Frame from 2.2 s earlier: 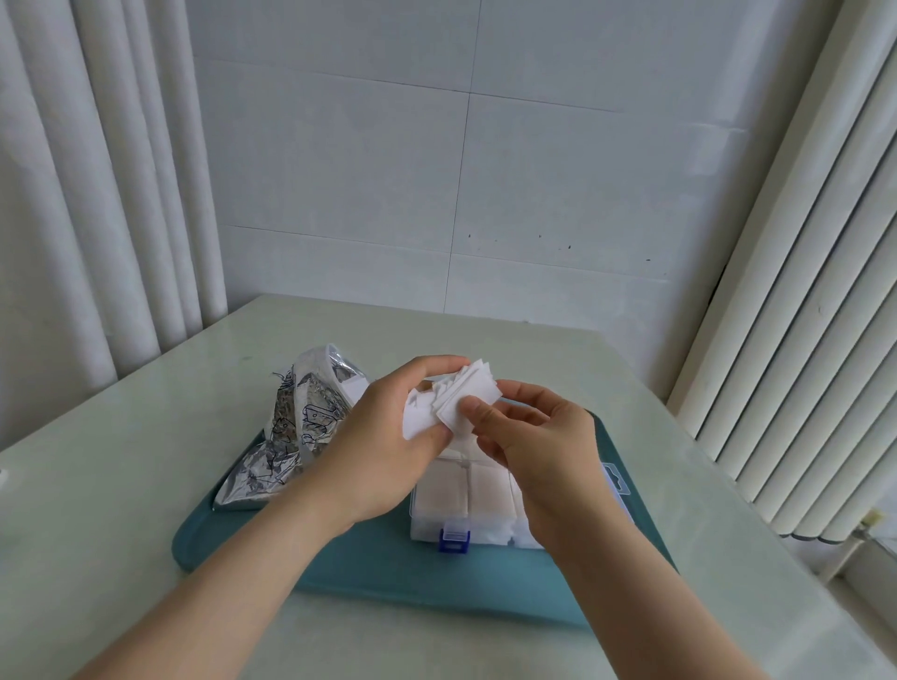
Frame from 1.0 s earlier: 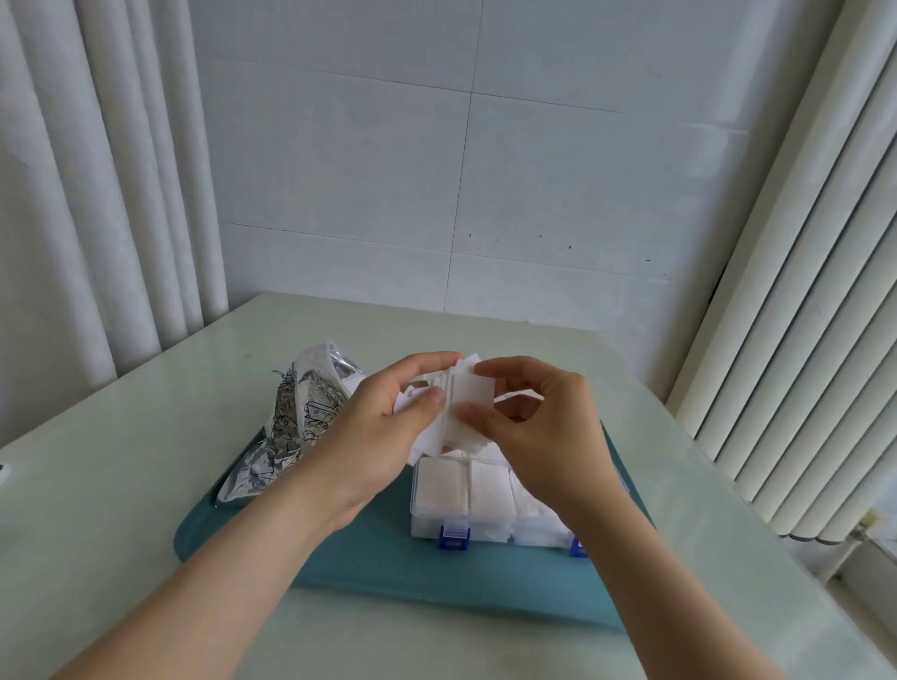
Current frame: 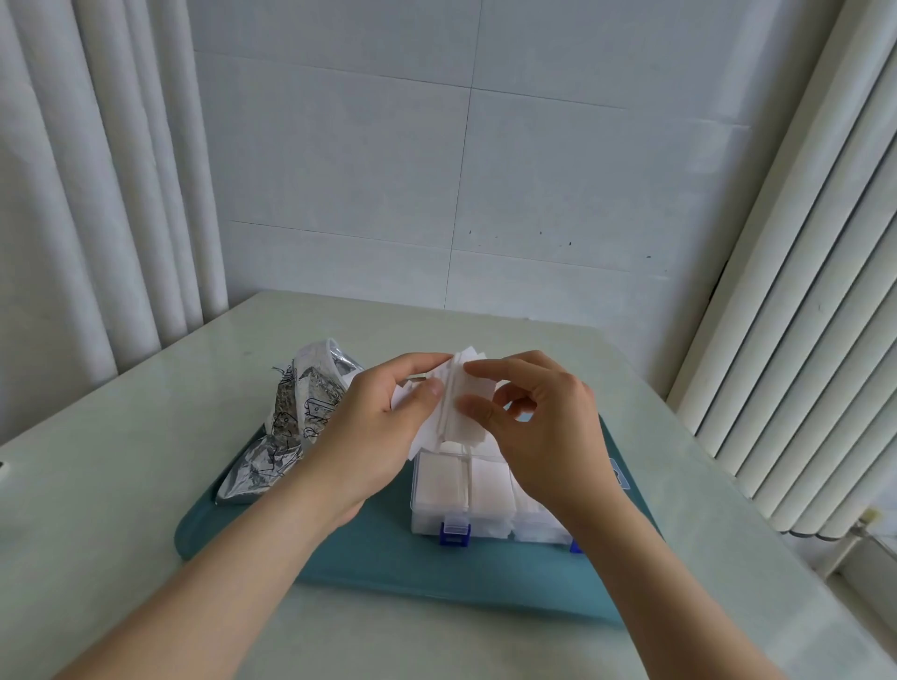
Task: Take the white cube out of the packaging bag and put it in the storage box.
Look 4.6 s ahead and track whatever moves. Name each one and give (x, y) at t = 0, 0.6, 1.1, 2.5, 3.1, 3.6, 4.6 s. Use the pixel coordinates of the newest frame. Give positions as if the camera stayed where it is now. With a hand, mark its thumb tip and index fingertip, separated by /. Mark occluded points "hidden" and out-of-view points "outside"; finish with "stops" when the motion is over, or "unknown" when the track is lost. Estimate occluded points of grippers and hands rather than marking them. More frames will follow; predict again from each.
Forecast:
bunch of white square pads: (444, 400) (441, 394) (442, 395) (480, 401) (509, 431) (512, 430) (479, 400)
white square pad: hidden (469, 410) (464, 417) (570, 402) (593, 495) stops
left hand: (436, 376)/(455, 352) (426, 376)/(435, 350) (426, 378)/(444, 372) (465, 420)/(485, 416) (491, 454)/(515, 449) (491, 456)/(515, 450) (445, 384)/(471, 385)
right hand: (464, 399)/(468, 368) (469, 403)/(467, 379) (466, 407)/(476, 397) (574, 381)/(550, 378) (574, 473)/(577, 460) (591, 475)/(596, 485) (454, 444)/(471, 427)

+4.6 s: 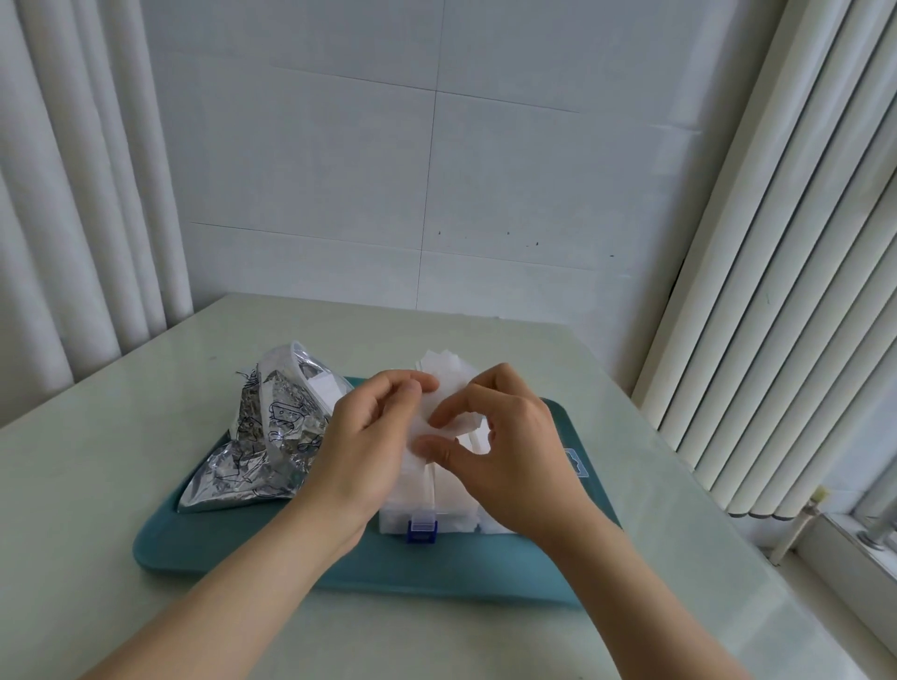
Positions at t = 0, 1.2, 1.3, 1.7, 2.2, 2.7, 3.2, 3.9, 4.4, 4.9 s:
white square pad: hidden hidden hidden hidden hidden hidden (490, 389) (466, 391) (466, 392) (517, 382)
left hand: (408, 384)/(434, 384) (422, 426)/(451, 383) (424, 423)/(451, 381) (414, 417)/(432, 365) (422, 421)/(452, 370) (427, 421)/(451, 372) (417, 416)/(428, 364) (411, 425)/(453, 391) (412, 428)/(446, 410) (403, 420)/(426, 392)
right hand: (417, 442)/(434, 425) (456, 413)/(472, 390) (461, 411)/(468, 394) (478, 417)/(470, 418) (455, 418)/(483, 377) (452, 411)/(470, 384) (515, 384)/(497, 379) (478, 387)/(466, 380) (473, 385)/(475, 369) (517, 383)/(505, 380)

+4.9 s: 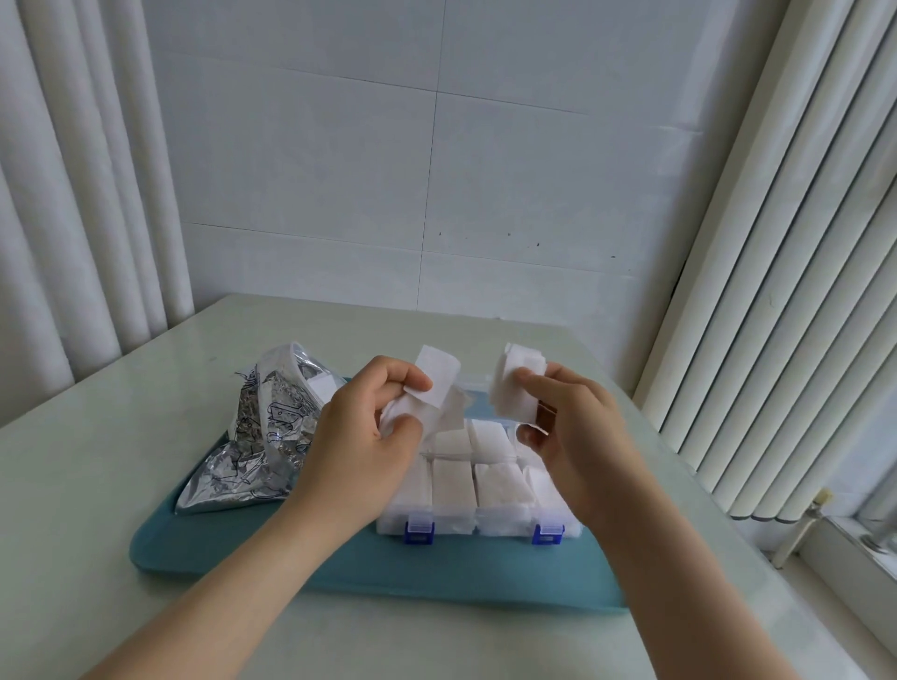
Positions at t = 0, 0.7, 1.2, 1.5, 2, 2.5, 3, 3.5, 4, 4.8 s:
bunch of white square pads: (426, 397) (444, 419) (446, 418) (453, 416) (439, 417) (443, 427) (448, 433) (419, 424) (419, 420) (432, 444)
white square pad: (517, 383) (551, 482) (553, 493) (553, 493) (553, 493) (553, 493) (553, 493) (553, 493) (553, 493) hidden
white square pad: hidden hidden hidden (497, 411) (516, 366) (475, 399) (478, 401) (476, 403) (475, 387) (447, 415)
left hand: (403, 421)/(425, 393) (422, 444)/(446, 418) (424, 440)/(446, 414) (436, 436)/(452, 403) (416, 428)/(436, 402) (436, 436)/(457, 424) (434, 434)/(447, 407) (419, 425)/(422, 382) (413, 422)/(407, 377) (434, 390)/(452, 427)
right hand: (517, 384)/(506, 381) (537, 459)/(530, 451) (541, 415)/(521, 409) (494, 420)/(478, 399) (535, 368)/(516, 357) (487, 396)/(482, 380) (499, 394)/(501, 386) (491, 407)/(493, 396) (490, 398)/(501, 384) (467, 405)/(452, 390)

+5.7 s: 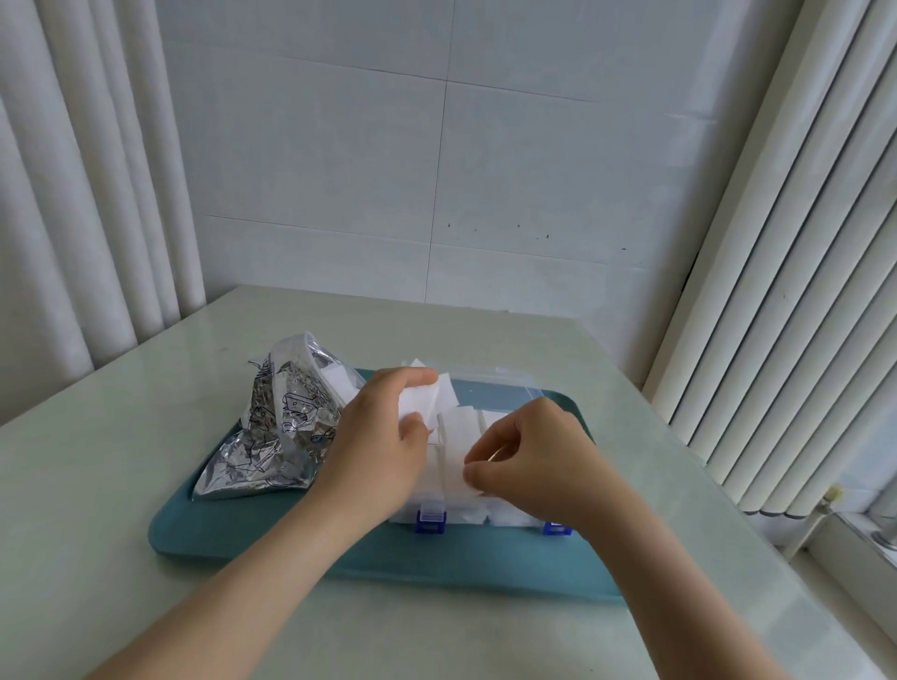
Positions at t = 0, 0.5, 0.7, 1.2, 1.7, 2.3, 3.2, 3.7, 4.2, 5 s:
bunch of white square pads: (425, 400) (442, 408) (450, 402) (444, 421) (448, 425) (457, 424) (452, 421) (459, 405) (451, 404) (458, 435)
left hand: (409, 409)/(436, 368) (441, 405)/(445, 370) (451, 401)/(440, 369) (423, 394)/(454, 379) (431, 397)/(457, 376) (443, 401)/(467, 389) (422, 383)/(437, 374) (427, 389)/(438, 388) (414, 376)/(426, 378) (449, 399)/(466, 394)
right hand: (481, 469)/(471, 478) (493, 396)/(486, 399) (528, 365)/(519, 365) (468, 404)/(464, 394) (461, 408)/(470, 408) (462, 409)/(474, 399) (473, 432)/(476, 422) (465, 404)/(486, 386) (474, 408)/(488, 404) (460, 436)/(467, 420)

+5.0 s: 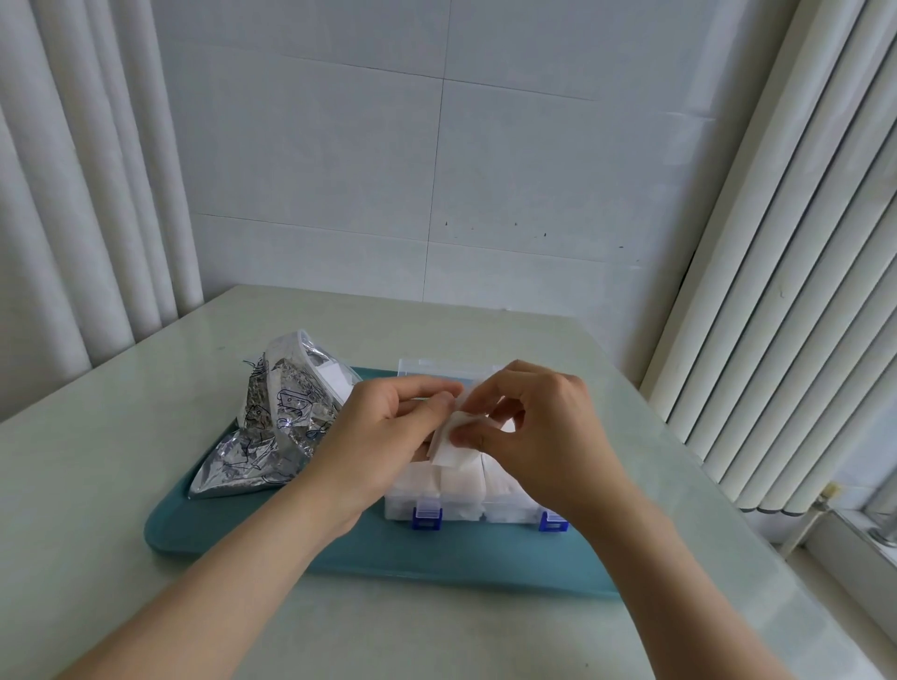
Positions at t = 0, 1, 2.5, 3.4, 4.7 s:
silver foil packaging bag: (280, 416) (280, 416) (280, 416) (294, 416) (299, 413)
left hand: (445, 397)/(462, 391) (451, 386)/(464, 406) (361, 366)/(357, 327) (278, 380)/(286, 342) (299, 368)/(315, 358)
right hand: (455, 433)/(463, 417) (467, 398)/(466, 379) (501, 422)/(481, 421) (341, 388)/(324, 361) (364, 362)/(357, 358)

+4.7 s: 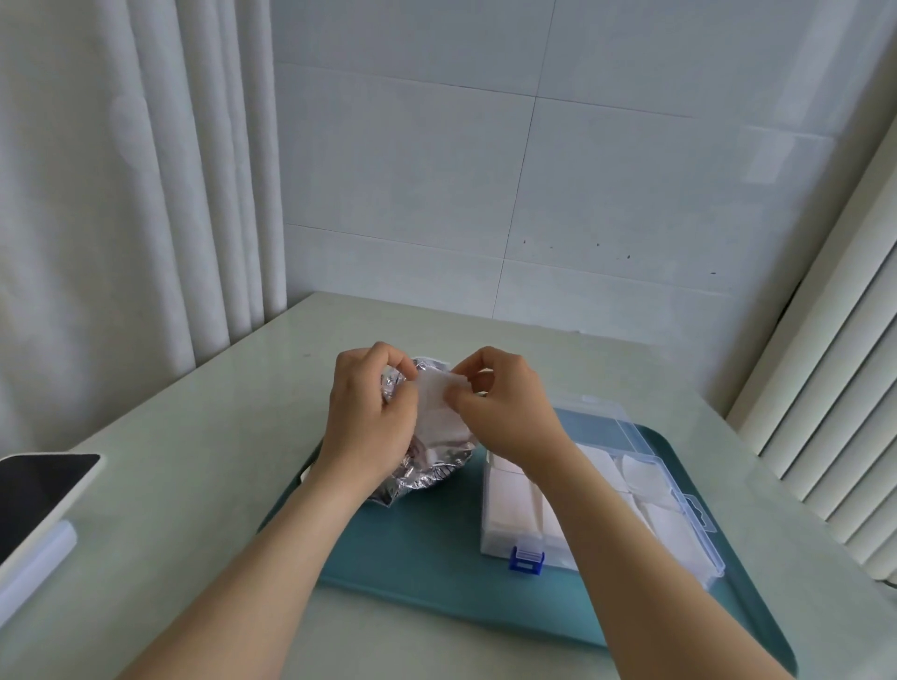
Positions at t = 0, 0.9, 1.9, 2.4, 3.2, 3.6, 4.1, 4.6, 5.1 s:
silver foil packaging bag: (404, 437) (399, 432) (393, 425) (394, 424) (405, 415) (392, 421) stops
bunch of white square pads: (440, 407) (468, 382) (501, 354) (506, 354) (530, 418) (524, 406) (525, 407) (511, 397) (526, 393)
left hand: (398, 388)/(416, 379) (429, 399)/(427, 396) (456, 407)/(450, 425) (434, 416)/(419, 435) (531, 411)/(525, 402) (511, 404)/(524, 397) (505, 405)/(532, 400) (488, 395)/(517, 391) (485, 386)/(525, 393)
right hand: (461, 386)/(454, 382) (489, 362)/(483, 350) (523, 349)/(524, 333) (525, 346)/(527, 333) (557, 416)/(549, 402) (545, 419)/(547, 390) (553, 414)/(556, 403) (556, 421)/(551, 427) (519, 424)/(538, 419)

